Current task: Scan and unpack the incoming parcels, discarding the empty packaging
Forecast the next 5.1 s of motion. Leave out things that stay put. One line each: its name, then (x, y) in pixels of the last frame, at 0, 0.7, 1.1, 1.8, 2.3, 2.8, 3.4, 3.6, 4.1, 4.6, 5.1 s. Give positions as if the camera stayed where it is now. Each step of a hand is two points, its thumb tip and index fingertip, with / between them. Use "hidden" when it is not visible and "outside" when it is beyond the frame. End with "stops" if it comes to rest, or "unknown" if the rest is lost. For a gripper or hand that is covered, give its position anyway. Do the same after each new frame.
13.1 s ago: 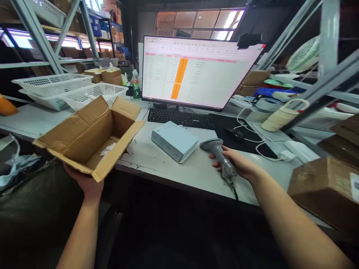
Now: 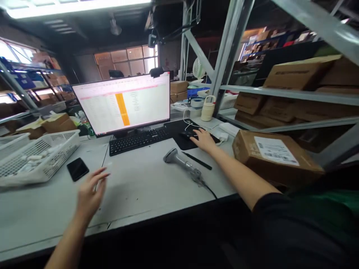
left hand: (110, 174)/(112, 171) (132, 163)/(135, 163) (134, 167)/(138, 167) (133, 168)/(138, 167) (134, 168)/(138, 168) (134, 169)/(139, 168) (133, 165)/(133, 173) (134, 166)/(134, 173) (137, 168)/(136, 175) stops
right hand: (190, 137)/(193, 130) (184, 136)/(183, 130) stops

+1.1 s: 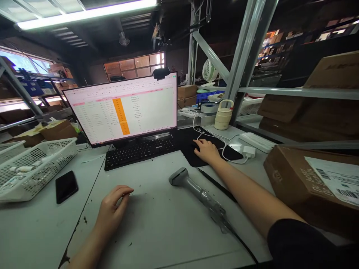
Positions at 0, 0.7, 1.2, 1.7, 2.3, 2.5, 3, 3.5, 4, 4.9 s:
left hand: (127, 194)/(133, 193) (126, 195)/(133, 194) (128, 195)/(133, 194) (128, 196)/(134, 195) (126, 192)/(126, 202) (127, 193)/(127, 203) (131, 196)/(129, 206) stops

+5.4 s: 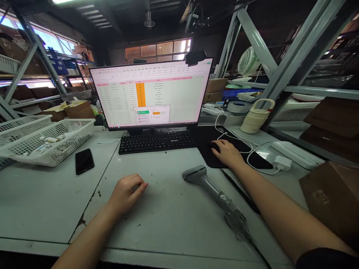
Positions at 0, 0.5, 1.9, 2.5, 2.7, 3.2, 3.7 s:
sealed cardboard parcel with white label: (333, 197) (333, 197) (333, 197) (333, 197) (333, 197) outside (201, 185)
black computer mouse: (217, 146) (218, 146) (215, 147) (222, 153) stops
left hand: (145, 182)/(141, 190) (145, 182)/(141, 191) (146, 181)/(141, 190) (143, 178)/(139, 186) (144, 185)/(141, 188) (146, 184)/(141, 185) outside/(136, 173)
right hand: (213, 148)/(212, 142) (213, 148)/(212, 142) (210, 148)/(210, 143) (221, 142)/(223, 130) outside outside (258, 258)/(238, 183)

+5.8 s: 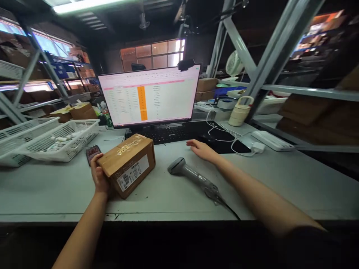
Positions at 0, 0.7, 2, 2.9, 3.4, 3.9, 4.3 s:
right hand: (192, 148)/(185, 146) (176, 139)/(173, 137) (204, 140)/(205, 136) stops

